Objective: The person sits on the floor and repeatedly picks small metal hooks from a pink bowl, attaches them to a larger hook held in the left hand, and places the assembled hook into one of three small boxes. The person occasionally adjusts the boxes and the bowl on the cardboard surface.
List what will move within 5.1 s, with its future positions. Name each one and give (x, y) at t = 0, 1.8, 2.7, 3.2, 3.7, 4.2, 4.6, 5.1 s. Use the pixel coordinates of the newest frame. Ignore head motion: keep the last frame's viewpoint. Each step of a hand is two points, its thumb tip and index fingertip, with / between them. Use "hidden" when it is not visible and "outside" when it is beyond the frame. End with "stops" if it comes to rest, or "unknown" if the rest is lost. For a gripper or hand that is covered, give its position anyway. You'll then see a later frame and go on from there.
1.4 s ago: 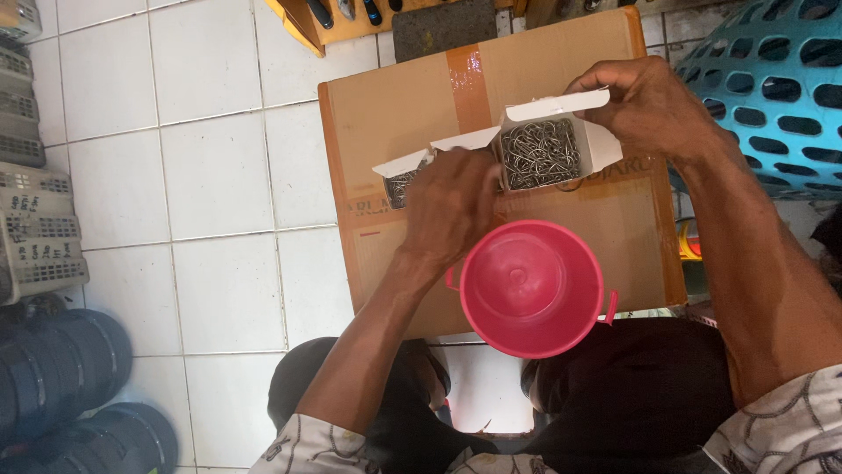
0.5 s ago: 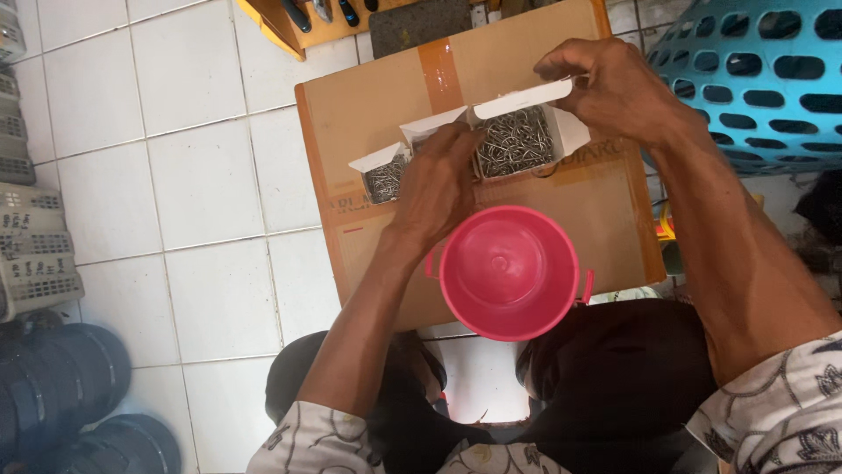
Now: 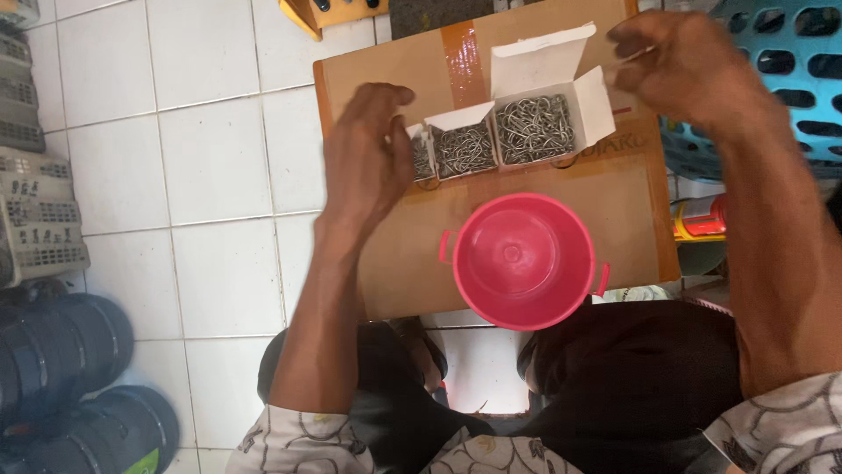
left hand: (391, 125)/(410, 99) (363, 169)/(348, 134) (360, 173)/(352, 137) (384, 135)/(366, 85) (391, 113)/(376, 63) (381, 212)/(371, 168) (390, 281)/(400, 237) (415, 230)/(413, 199)
right hand: (614, 76)/(611, 40) (629, 60)/(654, 30) (648, 69)/(652, 65) (592, 112)/(566, 29) (546, 83)/(535, 15) (580, 162)/(587, 119) (583, 242)/(578, 206) (537, 230)/(516, 210)

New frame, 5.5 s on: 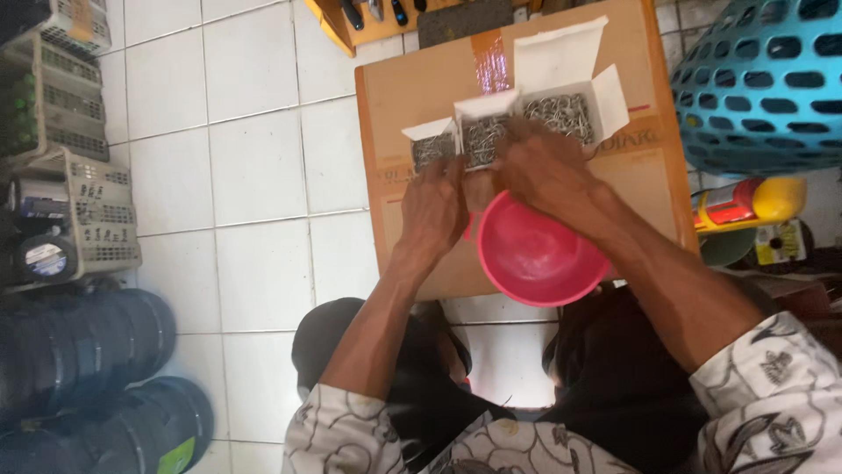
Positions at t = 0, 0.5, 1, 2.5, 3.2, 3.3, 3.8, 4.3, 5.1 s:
left hand: (453, 193)/(464, 158) (463, 173)/(465, 166) (443, 186)/(442, 169) (477, 174)/(492, 153) (432, 190)/(437, 172) (432, 190)/(437, 171) (442, 198)/(447, 175) (443, 201)/(448, 184) (445, 206)/(455, 181)
right hand: (500, 172)/(502, 159) (524, 117)/(516, 115) (493, 165)/(485, 168) (558, 145)/(555, 155) (568, 143)/(562, 148) (563, 146)/(559, 145) (583, 146)/(581, 139) (567, 147)/(559, 155) (573, 153)/(558, 147)

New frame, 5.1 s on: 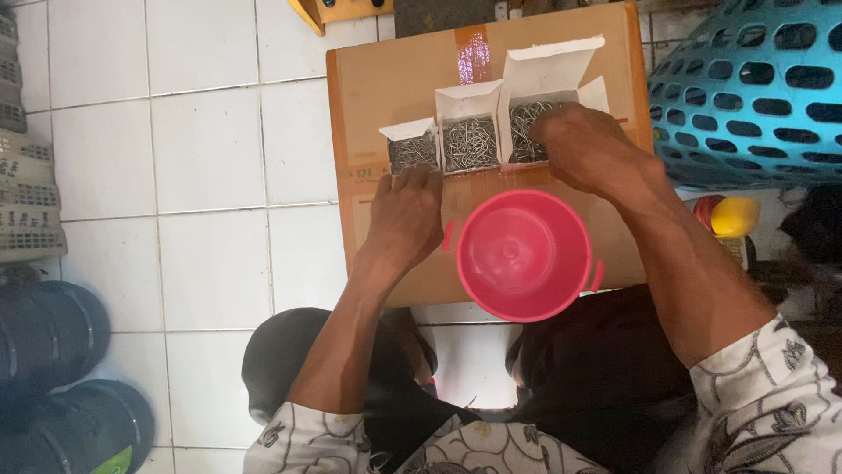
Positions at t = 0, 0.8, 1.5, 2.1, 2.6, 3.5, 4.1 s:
left hand: (427, 205)/(437, 179) (431, 209)/(439, 186) (438, 217)/(440, 193) stops
right hand: (560, 156)/(545, 149) (578, 145)/(574, 142) (576, 153)/(542, 159) (573, 172)/(557, 175) (571, 171)/(548, 167) (557, 153)/(529, 145) (482, 164)/(471, 163)

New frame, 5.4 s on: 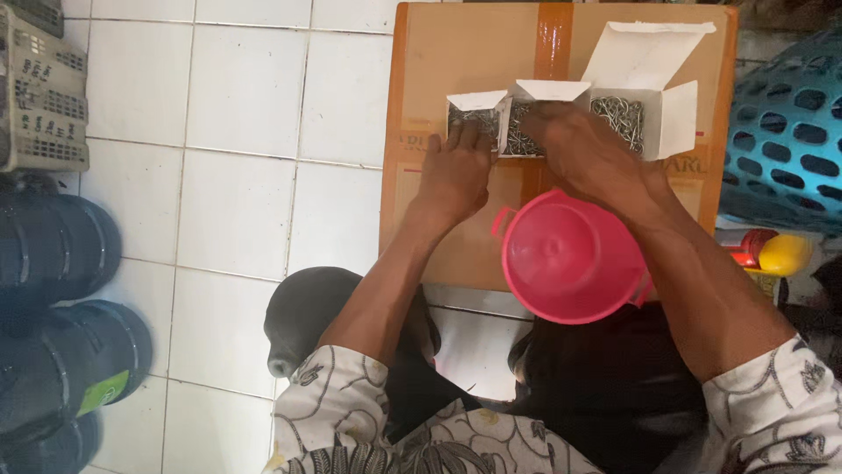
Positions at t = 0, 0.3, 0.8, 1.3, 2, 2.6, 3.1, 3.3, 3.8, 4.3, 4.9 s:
left hand: (479, 186)/(481, 142) (475, 177)/(479, 144) (468, 169)/(483, 136) (479, 195)/(484, 162) (459, 176)/(458, 150) (477, 168)/(488, 140) (498, 170)/(519, 142) (496, 168)/(511, 144) (501, 168)/(521, 130) (439, 117)/(452, 108) (478, 178)/(487, 159)
right hand: (550, 135)/(531, 147) (560, 145)/(536, 148) (575, 146)/(551, 139) (502, 165)/(483, 156) (536, 161)/(519, 155) (584, 129)/(568, 129) (577, 153)/(569, 156) (568, 161)/(567, 151) (586, 152)/(578, 153) (647, 121)/(608, 92) (580, 104)/(554, 97)

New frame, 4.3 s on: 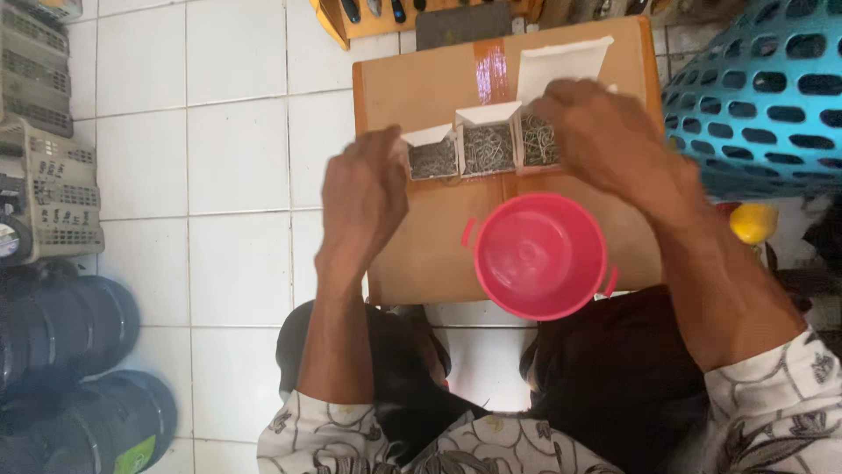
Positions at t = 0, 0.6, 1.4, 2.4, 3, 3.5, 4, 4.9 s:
left hand: (389, 159)/(400, 150) (443, 205)/(450, 187) (444, 215)/(446, 193) (402, 172)/(392, 161) (406, 173)/(392, 157) (436, 206)/(436, 183) (452, 207)/(473, 169) (453, 206)/(463, 182)
right hand: (573, 134)/(537, 115) (517, 128)/(495, 126) (464, 170)/(467, 179) (492, 205)/(495, 203) (527, 179)/(536, 179) (543, 181)/(559, 182) (533, 177)/(543, 182) (493, 196)/(516, 198)

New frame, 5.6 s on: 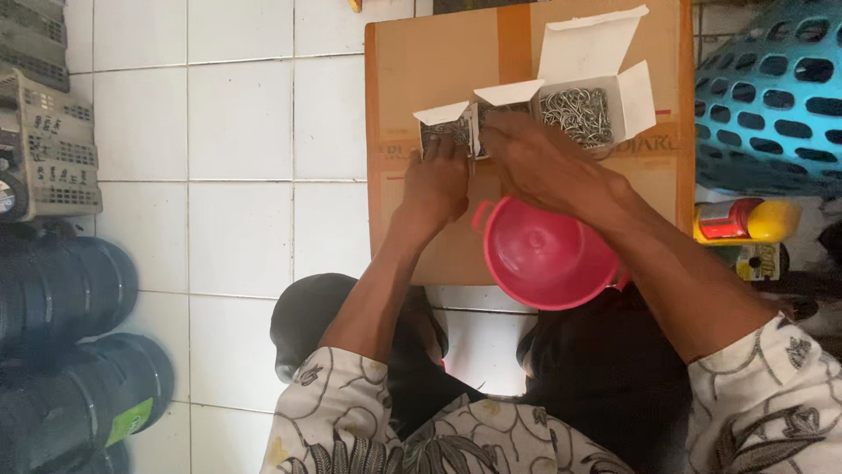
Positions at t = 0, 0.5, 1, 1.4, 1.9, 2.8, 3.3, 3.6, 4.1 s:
left hand: (458, 191)/(457, 156) (455, 197)/(464, 155) (453, 191)/(467, 149) (444, 188)/(448, 161) (455, 210)/(451, 174) (449, 216)/(448, 181) (457, 193)/(467, 157) (466, 194)/(477, 158) (476, 192)/(494, 157)
right hand: (491, 156)/(485, 149) (503, 154)/(505, 153) (523, 145)/(509, 139) (501, 138)/(491, 134) (462, 148)/(463, 151) (466, 159)/(456, 158) (591, 140)/(598, 124) (591, 134)/(573, 133) (599, 139)/(600, 143)

